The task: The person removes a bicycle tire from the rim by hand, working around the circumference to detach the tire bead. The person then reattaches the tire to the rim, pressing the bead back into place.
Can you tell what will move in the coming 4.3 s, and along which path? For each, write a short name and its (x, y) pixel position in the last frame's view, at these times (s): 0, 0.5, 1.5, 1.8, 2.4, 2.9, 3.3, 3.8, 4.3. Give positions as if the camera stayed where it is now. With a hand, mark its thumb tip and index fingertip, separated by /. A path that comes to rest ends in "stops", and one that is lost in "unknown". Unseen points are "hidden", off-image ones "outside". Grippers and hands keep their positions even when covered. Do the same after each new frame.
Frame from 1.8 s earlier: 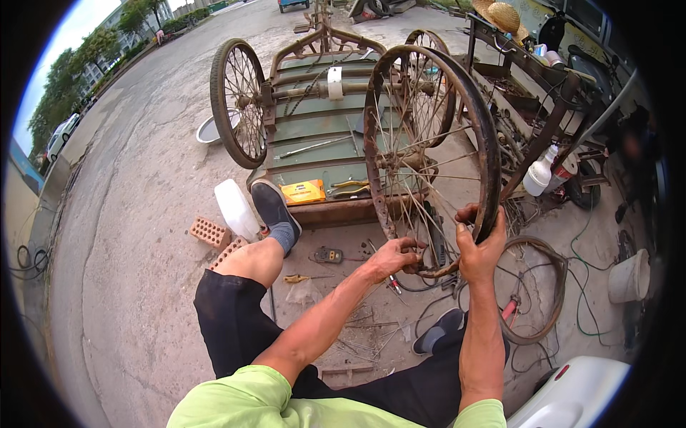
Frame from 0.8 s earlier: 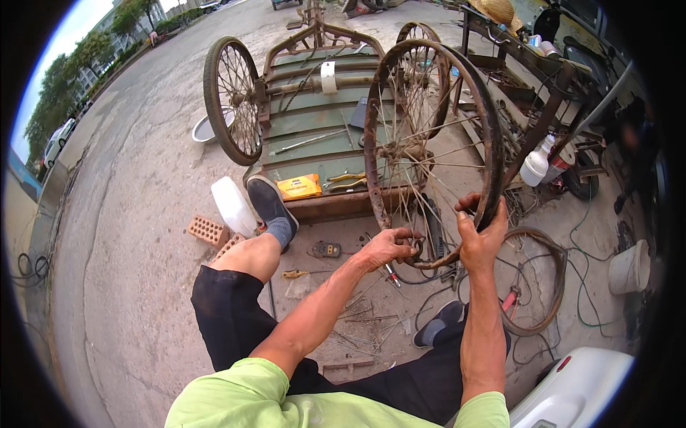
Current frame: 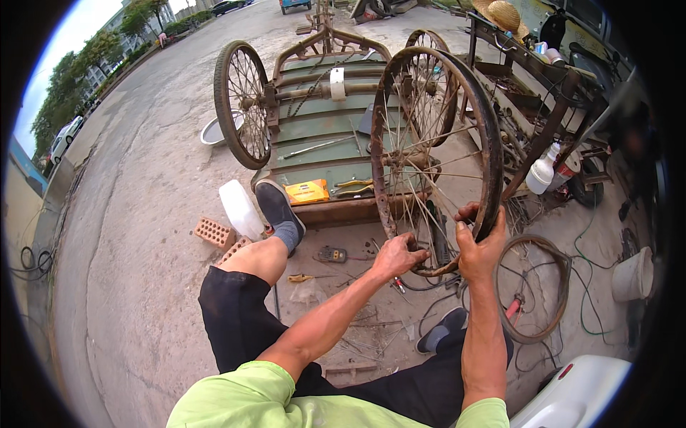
left hand: (427, 253)/(411, 247) (420, 246)/(412, 245) (419, 257)/(417, 247) (410, 242)/(410, 233) (430, 262)/(428, 252) (432, 254)/(428, 254) (432, 250)/(432, 252) (434, 252)/(425, 250) (425, 247)/(428, 249)

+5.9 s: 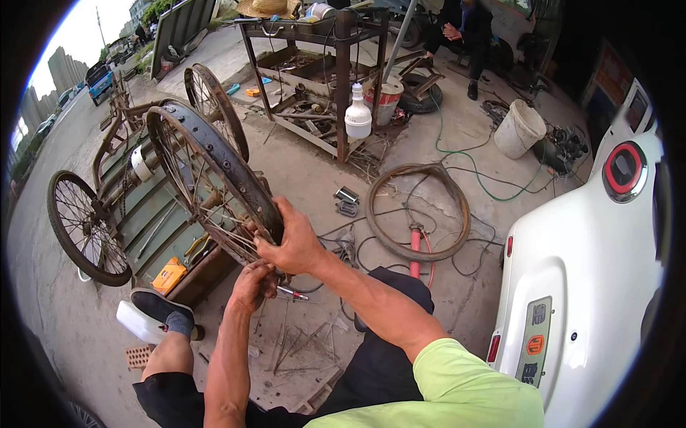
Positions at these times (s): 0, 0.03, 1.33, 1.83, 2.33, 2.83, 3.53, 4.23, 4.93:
rusty spoked wheel rim without tire: (217, 187) (215, 188) (217, 196) (210, 201) (226, 199) (222, 202) (221, 203) (227, 199) (223, 203)
left hand: (269, 264)/(274, 268) (269, 263)/(274, 269) (282, 261)/(282, 270) (280, 260)/(286, 270) (284, 261)/(284, 269) (277, 258)/(287, 259) (284, 255)/(285, 268) (286, 253)/(282, 264) (285, 260)/(281, 266)
right hand: (256, 240)/(260, 212) (256, 240)/(260, 212) (259, 246)/(262, 222) (259, 242)/(260, 218) (266, 237)/(266, 214) (264, 240)/(262, 216) (265, 241)/(263, 217) (270, 235)/(269, 210) (263, 243)/(264, 219)

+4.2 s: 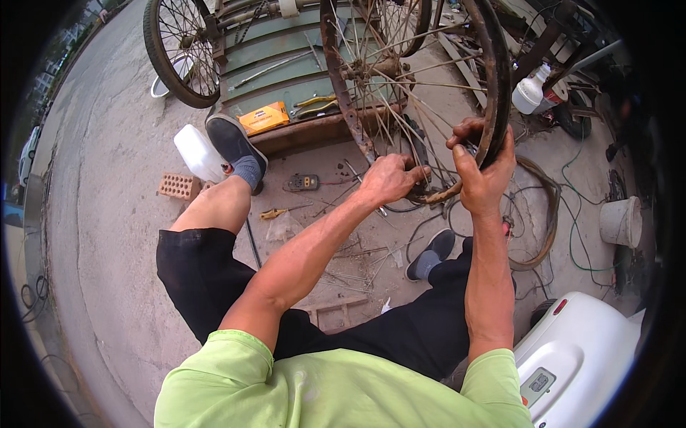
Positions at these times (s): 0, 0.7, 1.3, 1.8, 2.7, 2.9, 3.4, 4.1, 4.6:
rusty spoked wheel rim without tire: (409, 75) (402, 76) (400, 66) (400, 67) (401, 65) (392, 66) (397, 59) (395, 59) (399, 72)
left hand: (427, 168)/(409, 174) (419, 173)/(406, 175) (426, 181)/(399, 177) (422, 179)/(412, 177) (414, 181)/(418, 171) (410, 181)/(408, 177) (408, 179)/(400, 179) (407, 173)/(404, 174) (408, 190)/(401, 183)
right hand: (454, 146)/(470, 121) (442, 148)/(458, 125) (444, 149)/(461, 129) (447, 149)/(462, 131) (442, 147)/(459, 126) (433, 148)/(451, 126) (431, 148)/(450, 121) (429, 148)/(450, 123) (445, 144)/(478, 102)

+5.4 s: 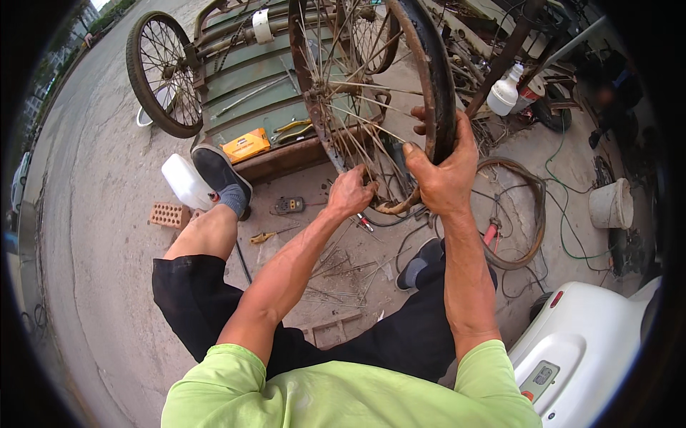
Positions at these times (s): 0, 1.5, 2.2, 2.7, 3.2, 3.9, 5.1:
rusty spoked wheel rim without tire: (370, 90) (373, 93) (375, 94) (377, 95) (370, 92) (353, 78) (371, 79)
left hand: (374, 185)/(365, 177) (389, 186)/(386, 180) (393, 190)/(392, 179) (397, 190)/(397, 180) (395, 190)/(389, 189) (387, 185)/(386, 185) (389, 197)/(390, 186)
right hand: (408, 144)/(426, 114) (423, 146)/(435, 111) (426, 146)/(437, 112) (428, 149)/(440, 116) (420, 151)/(433, 118) (407, 148)/(426, 117) (411, 148)/(429, 122)

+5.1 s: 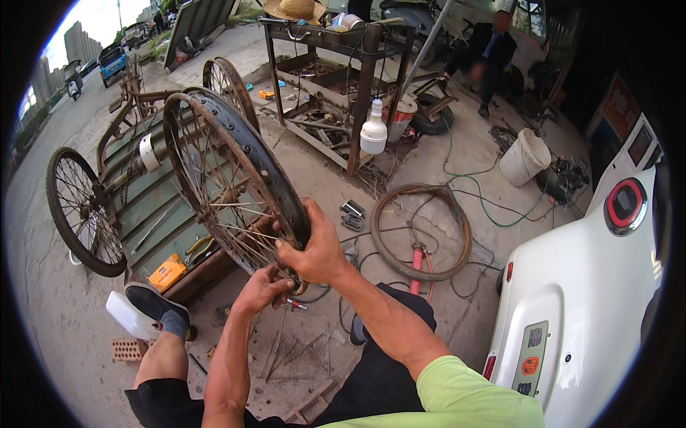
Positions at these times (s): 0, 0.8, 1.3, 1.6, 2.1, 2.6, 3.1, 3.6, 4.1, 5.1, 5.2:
rusty spoked wheel rim without tire: (236, 190) (240, 193) (238, 194) (238, 194) (244, 188) (241, 191) (251, 191) (243, 194) stops
left hand: (293, 282)/(292, 271) (300, 279)/(292, 276) (303, 276)/(284, 274) (300, 278)/(293, 268) (292, 279)/(287, 277) (293, 277)/(281, 279) (284, 290)/(288, 271) (291, 286)/(293, 273) (289, 282)/(284, 282) (286, 284)/(277, 278) (287, 285)/(277, 280)

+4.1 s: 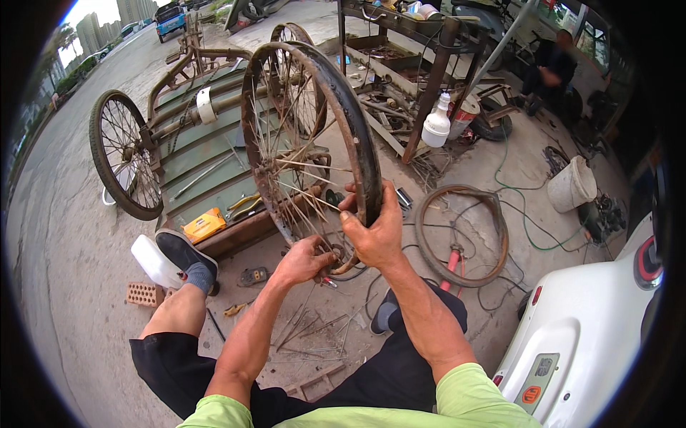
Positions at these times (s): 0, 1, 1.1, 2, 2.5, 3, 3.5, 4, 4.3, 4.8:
left hand: (333, 255)/(328, 254) (330, 256)/(321, 248) (330, 257)/(321, 251) (341, 251)/(328, 247) (339, 263)/(341, 248) (338, 259)/(341, 247) (339, 261)/(343, 241) (338, 258)/(325, 248) (337, 258)/(340, 249) (338, 263)/(343, 246)
right hand: (346, 214)/(358, 187) (341, 215)/(352, 186) (341, 215)/(352, 186) (355, 209)/(366, 182) stops

